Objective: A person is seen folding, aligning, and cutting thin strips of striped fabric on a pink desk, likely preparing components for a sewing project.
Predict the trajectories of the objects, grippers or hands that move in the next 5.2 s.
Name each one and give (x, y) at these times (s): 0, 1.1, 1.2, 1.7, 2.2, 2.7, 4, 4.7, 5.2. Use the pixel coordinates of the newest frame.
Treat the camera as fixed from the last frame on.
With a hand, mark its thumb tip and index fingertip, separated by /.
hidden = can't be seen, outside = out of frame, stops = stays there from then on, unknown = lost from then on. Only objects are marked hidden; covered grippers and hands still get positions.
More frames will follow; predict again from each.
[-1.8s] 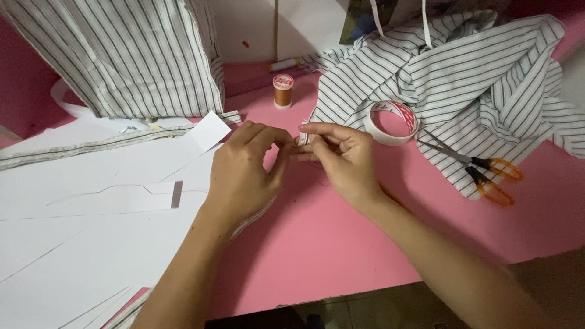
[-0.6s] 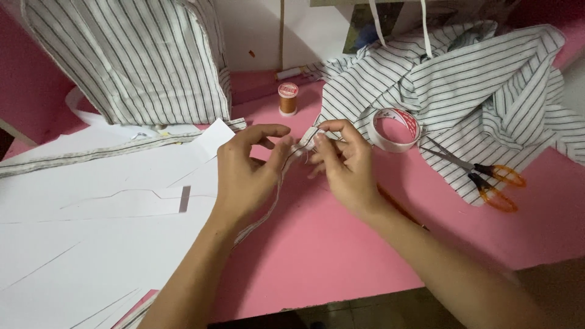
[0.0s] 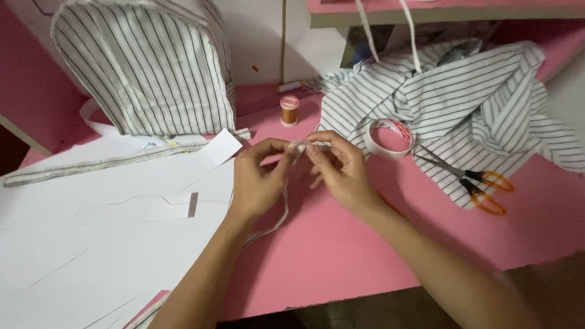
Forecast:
striped fabric strip with stitching: (286, 208) (269, 214) (268, 214) (259, 208) stops
orange-handled scissors: (468, 177) (465, 156) (423, 150) (338, 145) (340, 147) (338, 146) (333, 156) (332, 155) (355, 139)
needle with orange thread: (309, 154) (332, 194) stops
left hand: (297, 147)/(300, 148) (284, 149)/(288, 147) (288, 147)/(290, 146) (270, 138)/(272, 141) (275, 137)/(277, 140) (274, 141)/(277, 140) (273, 141)/(275, 139) (274, 141)/(276, 138) (282, 145)/(286, 139)
right hand: (310, 148)/(308, 140) (492, 179)/(484, 147) (452, 173)/(438, 147) (351, 157)/(345, 131) (354, 155)/(347, 136) (355, 152)/(347, 134) (345, 165)/(338, 149) (348, 163)/(338, 146) (362, 157)/(362, 132)

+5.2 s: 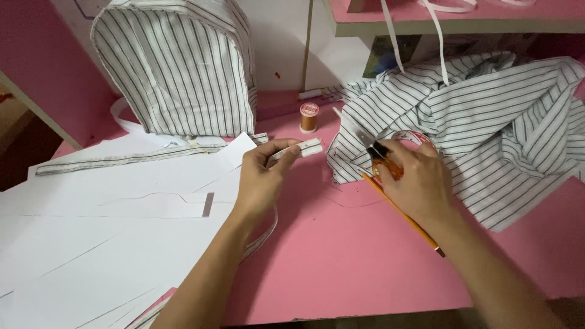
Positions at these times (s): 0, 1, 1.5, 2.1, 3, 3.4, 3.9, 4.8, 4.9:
striped fabric strip with stitching: (276, 212) (279, 215) (310, 187) (288, 193) (202, 251) (207, 248) (204, 242) (199, 245) (199, 246)
orange-handled scissors: (375, 150) (372, 169) (388, 178) (388, 178) (388, 178) (382, 176) (384, 170) (343, 237) (340, 235)
left hand: (299, 152)/(304, 147) (304, 162)/(313, 153) (327, 192)/(349, 159) (271, 209)/(276, 223) (304, 239)/(296, 188) (327, 215)/(330, 212) (315, 219)/(318, 216) (299, 205)/(303, 208) (303, 207)/(305, 212)
right hand: (381, 169)/(382, 143) (380, 166)/(377, 156) (357, 174)/(356, 171) (408, 136)/(412, 145) (347, 203)/(341, 194) (395, 190)/(386, 174) (401, 197)/(392, 165) (339, 274)/(331, 230) (342, 273)/(331, 230)

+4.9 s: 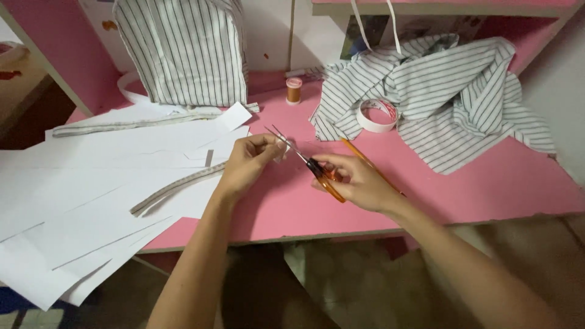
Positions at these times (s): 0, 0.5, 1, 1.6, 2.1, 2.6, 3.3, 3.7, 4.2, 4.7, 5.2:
striped fabric strip with stitching: (203, 173) (202, 174) (199, 173) (201, 173) (201, 173) (204, 169) (204, 166) (204, 164) (208, 163) (211, 162) (206, 164)
orange-handled scissors: (314, 166) (315, 169) (312, 169) (312, 168) (314, 167) (322, 161) (311, 168) (313, 170) (355, 129) outside (423, 18)
right hand: (313, 185)/(306, 160) (312, 185)/(307, 159) (323, 189)/(312, 158) (316, 189)/(313, 160) (326, 188)/(318, 159) (334, 177)/(319, 150) (310, 188)/(307, 158) (324, 185)/(312, 157) (362, 150)/(350, 119) outside (410, 35)/(406, 16)

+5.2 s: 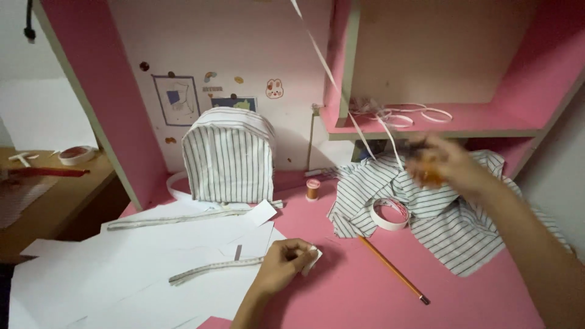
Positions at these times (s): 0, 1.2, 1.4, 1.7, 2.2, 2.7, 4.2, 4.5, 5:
striped fabric strip with stitching: (239, 262) (245, 259) (268, 275) (303, 247) (260, 287) (265, 282) stops
orange-handled scissors: (419, 160) (390, 234) stops
needle with orange thread: hidden hidden hidden hidden (331, 262) (337, 236) (335, 210) (328, 205) (334, 211)
left hand: (318, 252)/(315, 260) (319, 257)/(318, 247) (321, 256)/(317, 266) (282, 251)/(274, 274) (181, 290)/(178, 299) (165, 263)/(167, 250) (336, 217)/(336, 207) (332, 218)/(329, 201) (327, 213)/(318, 210)
right hand: (412, 163)/(406, 148) (322, 240)/(331, 248) (360, 210)/(362, 215) (405, 198)/(411, 214) (362, 274)/(380, 285) (345, 234)/(345, 244) (339, 205)/(336, 201) (335, 216)/(332, 201) (346, 204)/(346, 198)

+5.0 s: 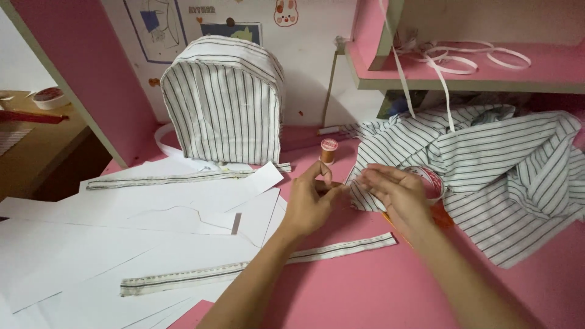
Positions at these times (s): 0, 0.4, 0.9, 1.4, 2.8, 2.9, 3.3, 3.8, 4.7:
needle with orange thread: (352, 185) (348, 184) (394, 162) (375, 170) (353, 189) (353, 191) (339, 186) (339, 193) (345, 185)
left hand: (342, 187)/(332, 183) (343, 188)/(328, 187) (298, 174)/(293, 173) (134, 188)/(120, 191) (348, 206)/(336, 191) (346, 206)/(333, 185) (327, 186)/(319, 175) (340, 194)/(333, 173) (336, 189)/(334, 178)
right hand: (367, 175)/(367, 167) (359, 179)/(355, 170) (406, 155)/(405, 149) (378, 175)/(378, 167) (359, 182)/(360, 176) (358, 183)/(366, 173) (354, 184)/(352, 181) (340, 197)/(337, 193) (353, 183)/(350, 184)

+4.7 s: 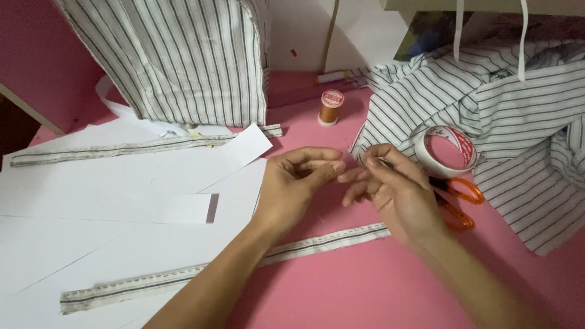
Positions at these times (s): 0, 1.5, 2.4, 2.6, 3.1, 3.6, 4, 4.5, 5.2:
needle with orange thread: (356, 161) (359, 174) (360, 174) (360, 173) (359, 172) stops
left hand: (343, 166)/(341, 150) (356, 178)/(360, 176) (355, 178)/(357, 179) (358, 178)/(359, 178) (363, 181)/(365, 163) (354, 180)/(352, 178) (350, 176)/(345, 177) (347, 177)/(349, 180) (350, 181)/(348, 180)
right hand: (367, 157)/(362, 156) (366, 163)/(357, 162) (365, 164)/(354, 163) (364, 164)/(355, 163) (362, 163)/(356, 164) (361, 171)/(355, 167) (352, 171)/(348, 172) (359, 167)/(360, 177) (360, 169)/(360, 175)

